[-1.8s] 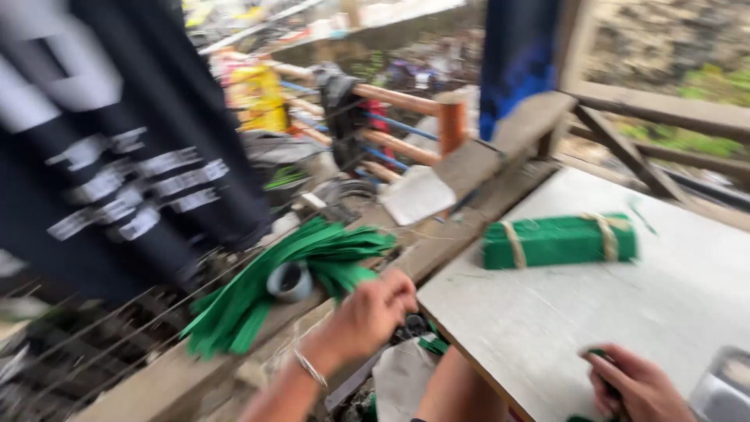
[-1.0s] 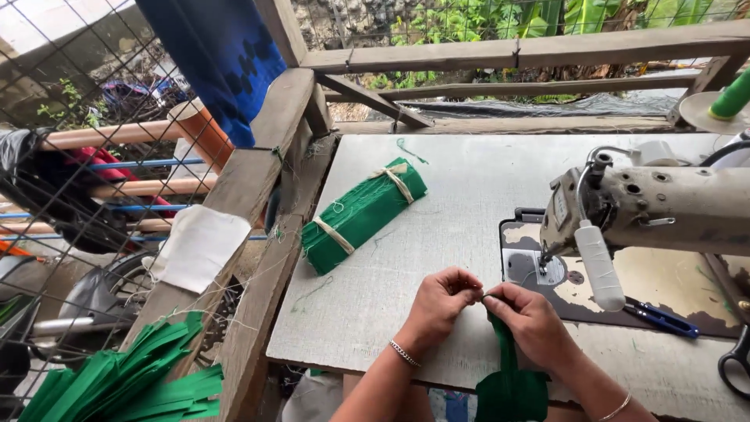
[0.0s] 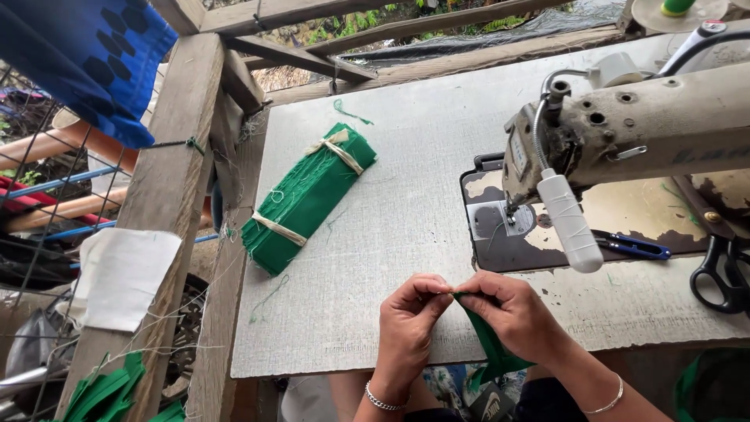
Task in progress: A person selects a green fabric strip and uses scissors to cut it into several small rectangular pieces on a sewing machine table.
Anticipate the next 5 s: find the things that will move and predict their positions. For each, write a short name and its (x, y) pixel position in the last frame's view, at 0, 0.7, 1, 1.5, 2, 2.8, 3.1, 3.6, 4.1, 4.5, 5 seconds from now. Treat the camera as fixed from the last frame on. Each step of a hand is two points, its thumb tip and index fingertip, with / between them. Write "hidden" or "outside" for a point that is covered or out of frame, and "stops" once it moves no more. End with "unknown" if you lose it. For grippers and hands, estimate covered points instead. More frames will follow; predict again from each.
green fabric piece with zipper: (495, 352) (486, 348) (485, 345) (479, 348) (470, 349) (455, 347) (447, 343) (463, 345) (470, 343) (471, 344) (475, 339)
small metal zipper slider: (452, 292) (458, 287) (458, 286) (456, 287) (452, 290) (441, 292) (434, 294) (453, 287) (456, 283) (460, 285) (464, 288)
left hand: (452, 297)/(450, 294) (459, 297)/(452, 295) (460, 295)/(454, 293) (457, 298)/(451, 297) (452, 298)/(446, 301) (441, 302)/(437, 309) (434, 303)/(426, 307) (447, 287)/(458, 283) (452, 285)/(460, 283) (457, 287)/(463, 287) (461, 291)/(467, 290)
right hand: (462, 301)/(451, 299) (465, 300)/(467, 306) (466, 299)/(467, 300) (463, 299)/(461, 299) (460, 298)/(455, 298) (453, 301)/(455, 302) (445, 301)/(444, 302) (461, 288)/(456, 298) (465, 286)/(457, 296) (466, 288)/(465, 297) (471, 294)/(470, 293)

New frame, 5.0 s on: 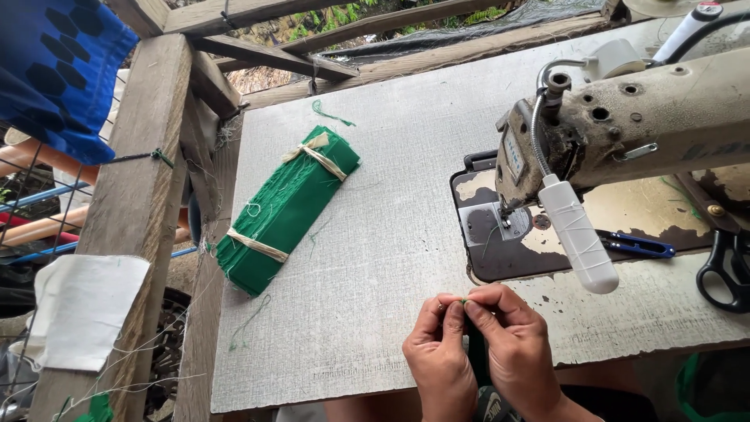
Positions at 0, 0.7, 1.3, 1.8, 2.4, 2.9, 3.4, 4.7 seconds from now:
green fabric piece with zipper: (477, 358) (515, 375) (511, 378) (511, 383) (511, 388) stops
small metal zipper slider: (463, 301) (467, 297) (471, 293) (476, 299) (482, 301) (484, 302) hidden hidden
left hand: (459, 306)/(466, 304) (457, 287)/(461, 276) (470, 294)/(466, 285) (472, 300)/(473, 295) (478, 303)/(484, 299) stops
right hand: (470, 307)/(469, 307) (481, 296)/(485, 308) (479, 304)/(477, 310) (481, 308)/(480, 314) (487, 308)/(487, 314) (490, 308)/(485, 307) (490, 307)/(486, 306) (488, 306)/(479, 303)

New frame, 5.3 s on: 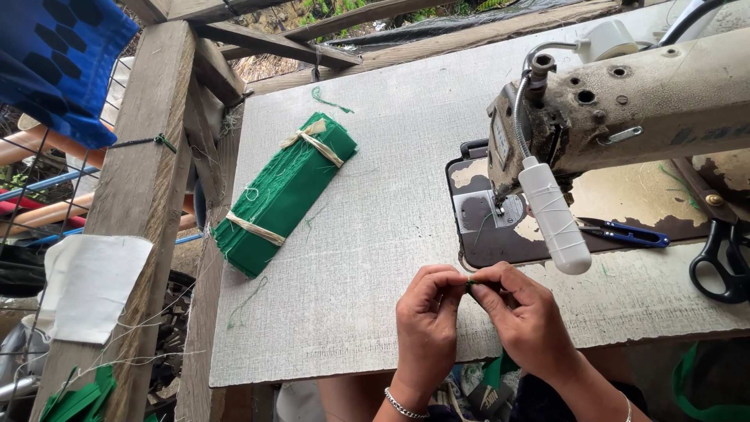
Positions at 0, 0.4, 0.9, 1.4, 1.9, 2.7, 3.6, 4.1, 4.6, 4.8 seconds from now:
green fabric piece with zipper: (498, 367) (499, 368) (499, 366) (509, 357) (509, 358) (508, 366) (508, 360) (512, 352) stops
left hand: (462, 284)/(468, 283) (464, 284)/(469, 285) (468, 288)/(473, 288) (458, 285)/(465, 283) (462, 289)/(465, 285) (462, 287)/(466, 286) (470, 293)/(470, 287) (475, 297)/(474, 285) (462, 286)/(467, 286) (464, 287)/(468, 285)

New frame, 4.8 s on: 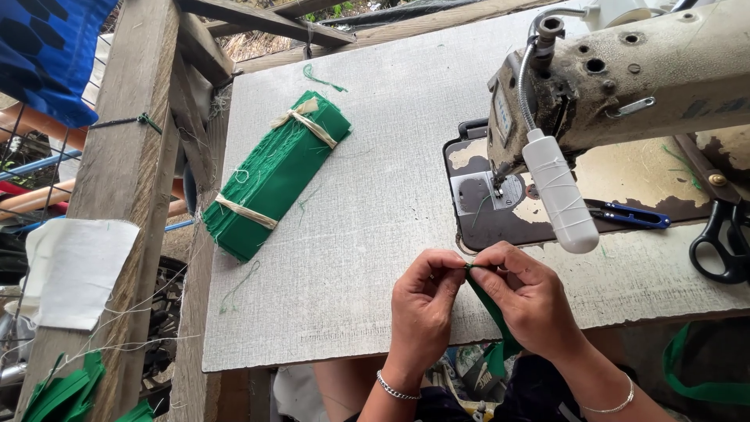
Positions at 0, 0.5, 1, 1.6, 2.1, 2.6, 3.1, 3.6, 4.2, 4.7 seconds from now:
green fabric piece with zipper: (505, 335) (505, 334) (489, 333) (487, 332) (492, 327) (493, 329) (499, 328) stops
small metal zipper slider: hidden hidden hidden hidden hidden hidden hidden (474, 266) (475, 274) (473, 282)

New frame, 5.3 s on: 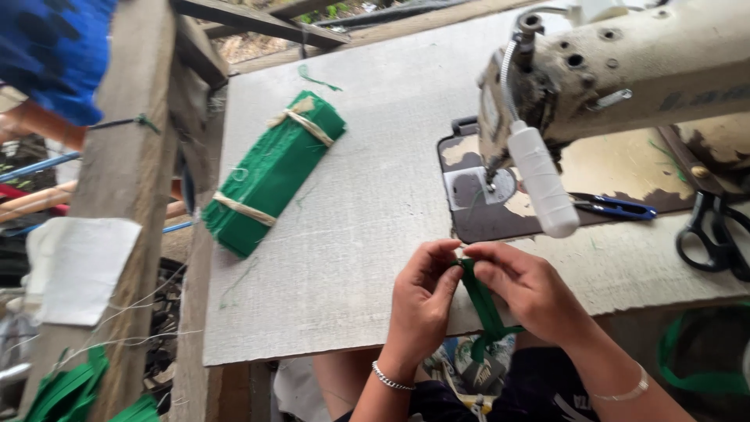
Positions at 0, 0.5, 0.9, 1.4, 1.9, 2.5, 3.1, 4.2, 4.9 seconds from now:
green fabric piece with zipper: (490, 322) (505, 289) (582, 262) (570, 239) (548, 180) (546, 182) (566, 154) (566, 162) (541, 202)
left hand: (456, 269)/(461, 249) (456, 291)/(452, 286) (509, 347)/(490, 334) (503, 331)/(483, 313) (523, 283)/(504, 286) (522, 282)/(503, 279) (533, 194)/(517, 188) (544, 201)/(499, 210) (502, 326)/(464, 323)
right hand: (479, 269)/(465, 253) (529, 289)/(518, 280) (492, 322)/(500, 306) (580, 245)/(573, 220) (552, 299)/(547, 283) (524, 289)/(527, 305) (522, 198)/(519, 207) (525, 209)/(519, 212) (518, 254)/(508, 250)

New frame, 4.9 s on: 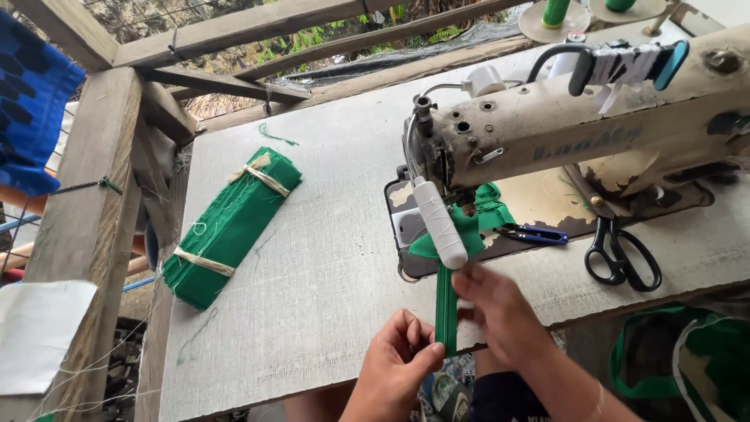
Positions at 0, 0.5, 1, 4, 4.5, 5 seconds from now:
green fabric piece with zipper: (466, 232) (479, 222) (447, 304) (402, 267) stops
left hand: (442, 345)/(409, 346) (410, 335)/(419, 331) (325, 345)/(319, 345) unknown
right hand: (454, 279)/(447, 276) (438, 250)/(440, 251) (440, 421)/outside outside outside outside

